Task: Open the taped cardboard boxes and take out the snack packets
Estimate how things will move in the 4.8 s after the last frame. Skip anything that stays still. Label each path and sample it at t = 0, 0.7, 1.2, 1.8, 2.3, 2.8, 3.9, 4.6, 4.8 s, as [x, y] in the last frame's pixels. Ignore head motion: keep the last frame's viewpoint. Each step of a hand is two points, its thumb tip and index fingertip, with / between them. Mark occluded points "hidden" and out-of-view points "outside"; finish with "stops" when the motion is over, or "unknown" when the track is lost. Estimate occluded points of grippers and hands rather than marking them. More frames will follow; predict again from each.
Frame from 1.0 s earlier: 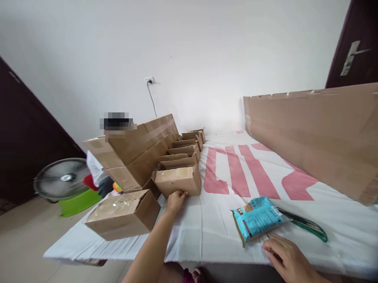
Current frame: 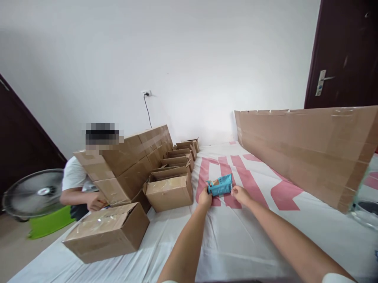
blue snack packet: [220, 186] [179, 211] stops
taped cardboard box: [108, 231] [108, 231] [110, 233] [118, 249] [123, 250] [138, 248] [211, 218] stops
left hand: [214, 189]/[211, 186] [165, 218]/[161, 208] [118, 232]/[114, 225] [113, 255]/[114, 247] [57, 256]/[69, 249] [113, 236]/[120, 236] outside outside outside
right hand: [229, 190]/[231, 191] [227, 217]/[226, 221] [226, 218]/[226, 222] [229, 235]/[227, 239] [228, 280]/outside [227, 282]/outside outside outside outside

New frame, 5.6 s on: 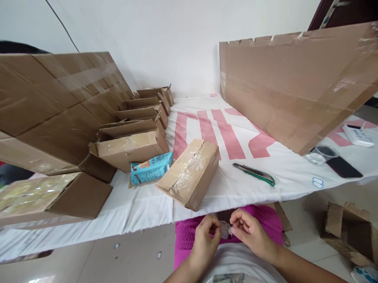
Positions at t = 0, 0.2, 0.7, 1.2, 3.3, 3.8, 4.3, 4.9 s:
taped cardboard box: [190, 173] [190, 173] [190, 173] [190, 173] [196, 179] [209, 186] stops
green utility knife: [255, 174] [255, 174] [255, 174] [255, 174] [255, 174] [251, 170] [212, 167] [208, 171]
left hand: [220, 229]/[219, 230] [224, 227]/[220, 225] [220, 227]/[213, 223] [225, 231]/[221, 231] [190, 205]/[163, 183] [184, 220]/[168, 181] [182, 223]/[167, 179] [185, 221]/[168, 180]
right hand: [231, 227]/[231, 223] [228, 223]/[229, 223] [233, 228]/[228, 230] [228, 238]/[225, 236] unknown

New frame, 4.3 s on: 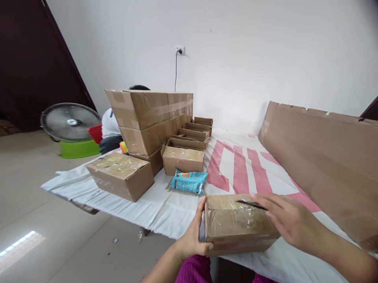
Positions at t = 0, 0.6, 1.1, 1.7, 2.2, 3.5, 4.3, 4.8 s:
taped cardboard box: [240, 224] [239, 225] [241, 225] [243, 226] [245, 231] [240, 227] [242, 222] [240, 221]
green utility knife: [253, 205] [248, 207] [289, 214] [295, 226] [286, 232] [334, 275] stops
yellow snack box: hidden hidden hidden [239, 218] [239, 218] [256, 192] [282, 206] [302, 216]
left hand: [212, 248]/[204, 197] [212, 248]/[204, 197] [212, 246]/[205, 197] [218, 236]/[221, 230] [219, 242]/[223, 234] [210, 227]/[213, 221] [217, 215]/[217, 207] [217, 213]/[217, 209]
right hand: [273, 210]/[254, 195] [262, 209]/[237, 205] [303, 214]/[282, 206] [292, 231]/[280, 210] [285, 235]/[275, 220] [276, 193]/[271, 184] unknown

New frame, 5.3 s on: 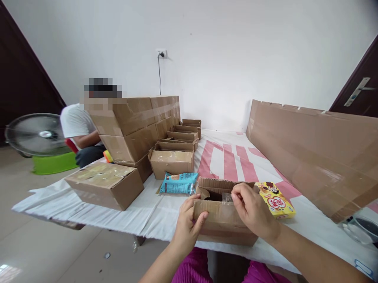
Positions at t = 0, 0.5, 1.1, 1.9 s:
taped cardboard box: [226, 212] [231, 212] [232, 220] [235, 226]
small piece of clear tape: [227, 199] [248, 178] hidden hidden
left hand: [206, 211]/[206, 207] [204, 218]/[207, 213] [200, 205]/[206, 201] [200, 210]/[208, 213]
right hand: [236, 193]/[233, 197] [253, 174]/[249, 171] [248, 198]/[251, 211] [223, 204]/[222, 206]

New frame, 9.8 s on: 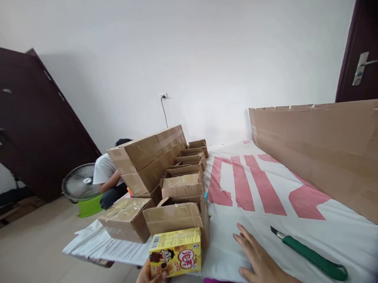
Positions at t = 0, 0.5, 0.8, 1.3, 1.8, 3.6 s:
taped cardboard box: [179, 216] [179, 216] [181, 212] [183, 202] [186, 196] [176, 176]
yellow snack box: [212, 236] [175, 249] [177, 239] [179, 226] [181, 218] [178, 205]
right hand: [246, 268]/[233, 237] [244, 265]/[235, 244] [244, 265]/[235, 248] [244, 266]/[236, 252] [243, 265]/[236, 253] [196, 160]/[199, 159]

